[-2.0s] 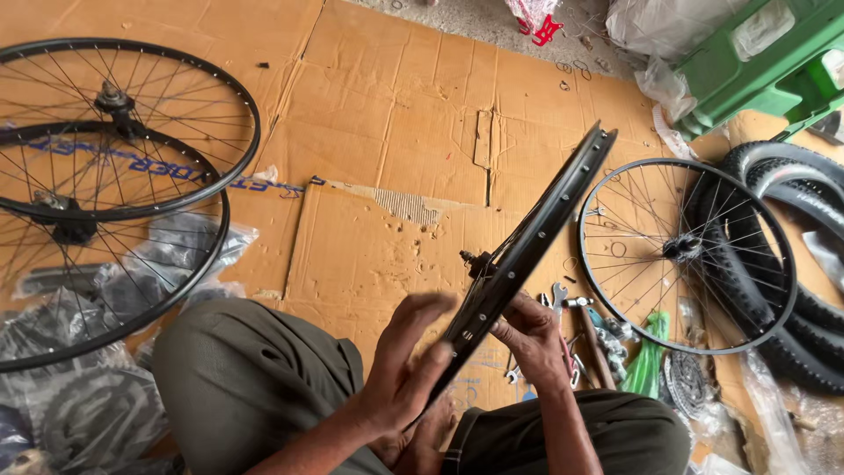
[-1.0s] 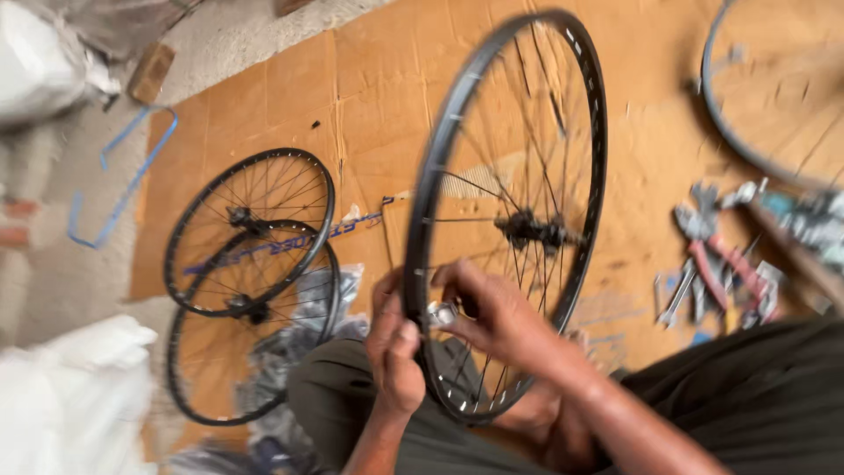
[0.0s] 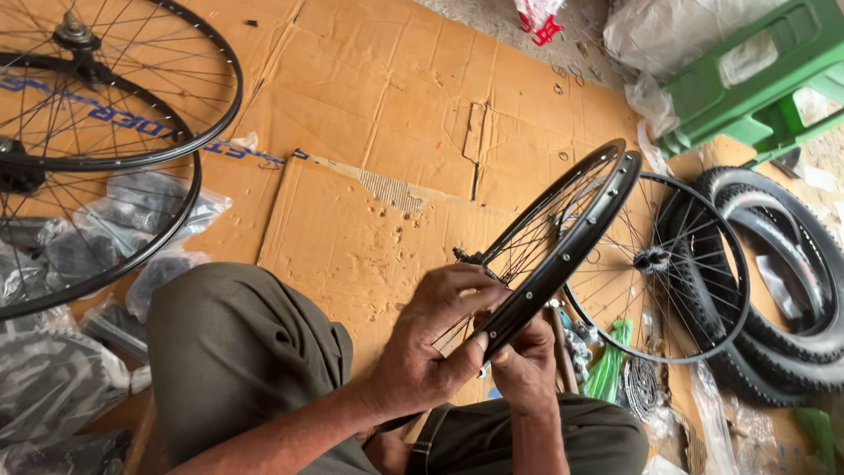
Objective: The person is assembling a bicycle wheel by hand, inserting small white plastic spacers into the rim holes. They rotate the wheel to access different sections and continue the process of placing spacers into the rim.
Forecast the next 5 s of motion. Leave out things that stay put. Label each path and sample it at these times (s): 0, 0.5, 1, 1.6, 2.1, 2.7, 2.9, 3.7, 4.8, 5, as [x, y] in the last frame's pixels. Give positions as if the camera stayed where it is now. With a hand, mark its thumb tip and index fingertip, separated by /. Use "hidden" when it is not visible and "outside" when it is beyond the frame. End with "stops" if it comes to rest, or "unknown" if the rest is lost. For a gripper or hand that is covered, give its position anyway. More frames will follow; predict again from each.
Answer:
black spoked bicycle wheel: [518, 280] [505, 259] [501, 253] [497, 257] [495, 260] [495, 262] [491, 257] [498, 262] [504, 268] [501, 270]
left hand: [477, 339]/[490, 298] [489, 288]/[505, 253] [481, 290]/[493, 253] [468, 293]/[480, 258] [470, 298]/[483, 261] [459, 293]/[466, 277] [468, 281]/[481, 256] [462, 317]/[477, 270] [467, 336]/[482, 284] [470, 334]/[489, 286]
right hand: [498, 352]/[498, 332] [480, 299]/[490, 269] [477, 301]/[480, 276] [460, 286]/[463, 283] [474, 301]/[478, 282] [492, 280]/[482, 269] [494, 261]/[489, 250] [481, 324]/[492, 323] [496, 331]/[505, 319] [489, 353]/[488, 311]

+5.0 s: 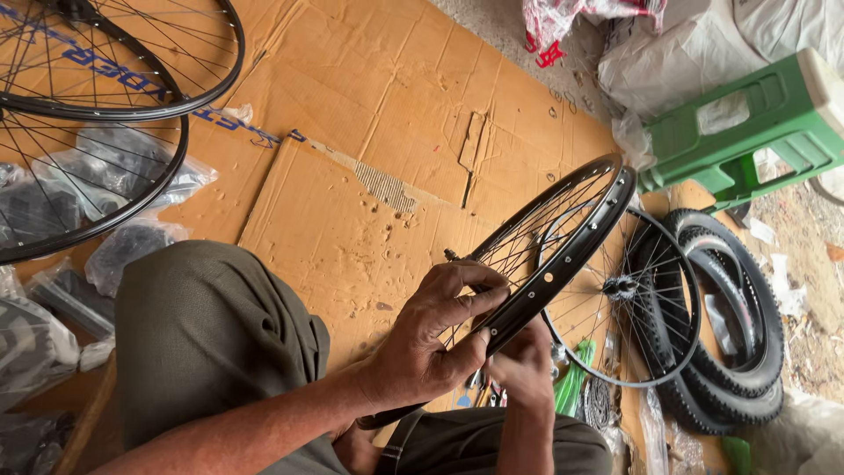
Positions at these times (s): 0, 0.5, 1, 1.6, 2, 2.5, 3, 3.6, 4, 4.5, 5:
black spoked bicycle wheel: [512, 284] [521, 293] [517, 291] [506, 284] [505, 281] [505, 283] [510, 283] [515, 287] [530, 290] stops
left hand: [486, 336]/[509, 296] [505, 323]/[509, 300] [492, 326]/[519, 286] [484, 322]/[509, 285] [477, 315]/[500, 279] [477, 318]/[502, 282] [485, 314]/[493, 289] [488, 338]/[511, 296] [502, 353]/[524, 310] [506, 358]/[528, 313] [510, 364]/[531, 319]
right hand: [488, 355]/[489, 318] [514, 307]/[525, 299] [497, 309]/[474, 309] [453, 318]/[464, 292] [466, 326]/[467, 320] [450, 317]/[453, 302] [515, 281]/[490, 272] [468, 326]/[467, 316] [476, 344]/[485, 325] [494, 360]/[494, 331] [482, 357]/[490, 344]

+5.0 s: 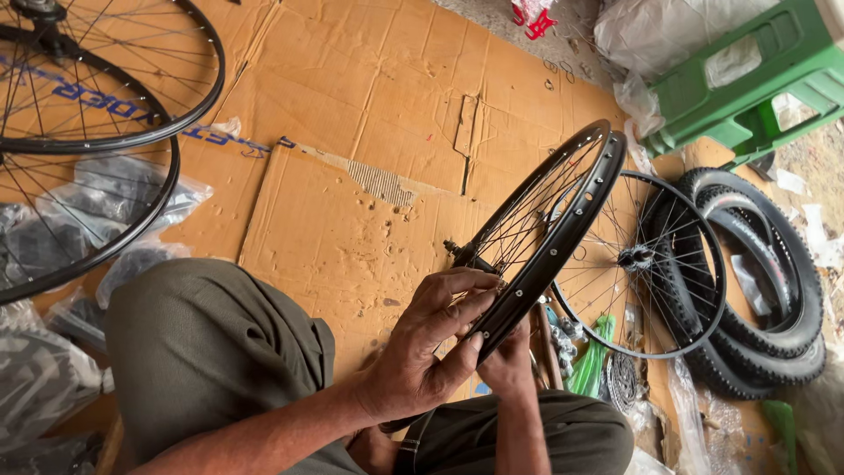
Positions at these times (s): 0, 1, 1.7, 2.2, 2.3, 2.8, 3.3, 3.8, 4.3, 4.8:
black spoked bicycle wheel: [510, 270] [516, 272] [512, 280] [514, 280] [521, 279] [493, 271] [532, 280] [547, 294] [552, 294] [535, 286]
left hand: [481, 338]/[495, 293] [499, 308]/[517, 266] [495, 321]/[507, 285] [499, 318]/[509, 281] [496, 317]/[496, 273] [499, 303]/[509, 261] [522, 315]/[536, 274] [547, 344]/[561, 301] [537, 337]/[531, 295] [512, 331]/[539, 279]
right hand: [472, 336]/[479, 322] [471, 294]/[473, 278] [472, 304]/[477, 304] [484, 317]/[488, 302] [495, 312]/[498, 295] [511, 285]/[498, 271] [519, 314]/[527, 287] [513, 322]/[520, 318] [551, 325]/[533, 303] [496, 322]/[487, 302]

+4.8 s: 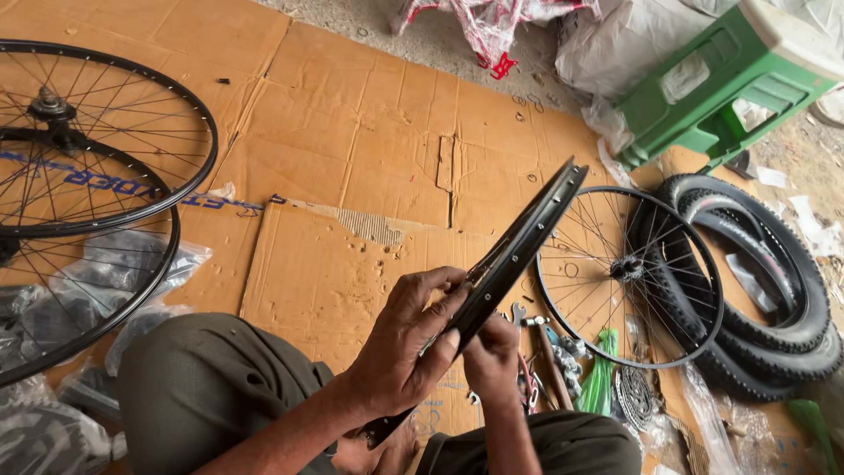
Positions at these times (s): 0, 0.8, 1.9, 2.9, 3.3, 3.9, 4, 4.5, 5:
black spoked bicycle wheel: [480, 297] [480, 295] [477, 291] [476, 299] [482, 302] [491, 300] [493, 301] [500, 304] [510, 314]
left hand: [455, 334]/[470, 289] [441, 334]/[457, 295] [442, 338]/[456, 299] [443, 351]/[461, 301] [446, 355]/[461, 309] [453, 372]/[467, 327] [451, 373]/[466, 327] [475, 374]/[477, 329] [481, 370]/[487, 334]
right hand: [459, 334]/[451, 318] [435, 343]/[438, 316] [452, 352]/[449, 325] [464, 350]/[474, 324] [445, 359]/[450, 341] [475, 366]/[478, 349] [470, 364]/[489, 331] [469, 366]/[468, 348] [448, 386]/[453, 352]

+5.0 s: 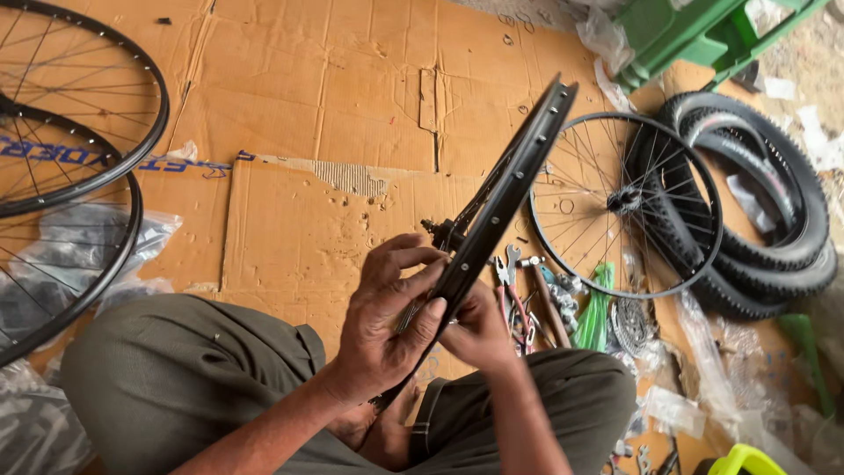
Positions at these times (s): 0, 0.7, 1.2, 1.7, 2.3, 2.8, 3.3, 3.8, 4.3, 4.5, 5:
black spoked bicycle wheel: [477, 247] [474, 237] [468, 242] [464, 245] [463, 245] [464, 241] [455, 245] [453, 247] [461, 249] [478, 247] [488, 247]
small silver spoke wrench: hidden [477, 268] hidden hidden hidden hidden [480, 250] [466, 287] hidden hidden hidden
left hand: [445, 304]/[448, 268] [451, 275]/[461, 224] [442, 279]/[454, 237] [438, 285]/[450, 242] [437, 283]/[446, 244] [435, 284]/[442, 253] [432, 281]/[439, 228] [426, 299]/[436, 239] [438, 299]/[443, 243] [455, 297]/[471, 239] [471, 292]/[487, 244]
right hand: [423, 321]/[427, 289] [474, 279]/[485, 254] [447, 266]/[444, 249] [439, 270]/[441, 265] [447, 271]/[448, 257] [447, 251]/[453, 230] [466, 265]/[486, 246] [472, 288]/[452, 268] [471, 306]/[465, 278] [464, 276]/[477, 258] [458, 289]/[468, 264]

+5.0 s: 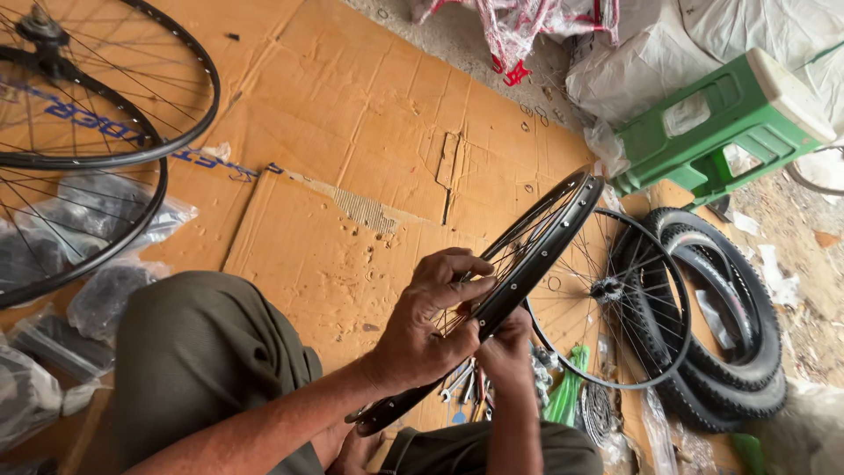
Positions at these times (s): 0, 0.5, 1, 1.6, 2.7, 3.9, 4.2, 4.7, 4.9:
black spoked bicycle wheel: [491, 293] [532, 306] [532, 299] [517, 296] [496, 285] stops
left hand: [474, 326]/[497, 286] [531, 349]/[569, 311] [543, 331]/[554, 298] [513, 316]/[528, 285] [481, 306]/[494, 273] [455, 318]/[483, 278] [461, 309]/[488, 273] [471, 307]/[481, 273] [468, 318]/[487, 272]
right hand: [453, 327]/[465, 307] [546, 358]/[535, 339] [497, 347]/[502, 324] [457, 312]/[465, 296] [480, 307]/[456, 303] [450, 326]/[454, 309] [456, 322]/[460, 320] [470, 319]/[460, 300] [480, 322]/[460, 304]

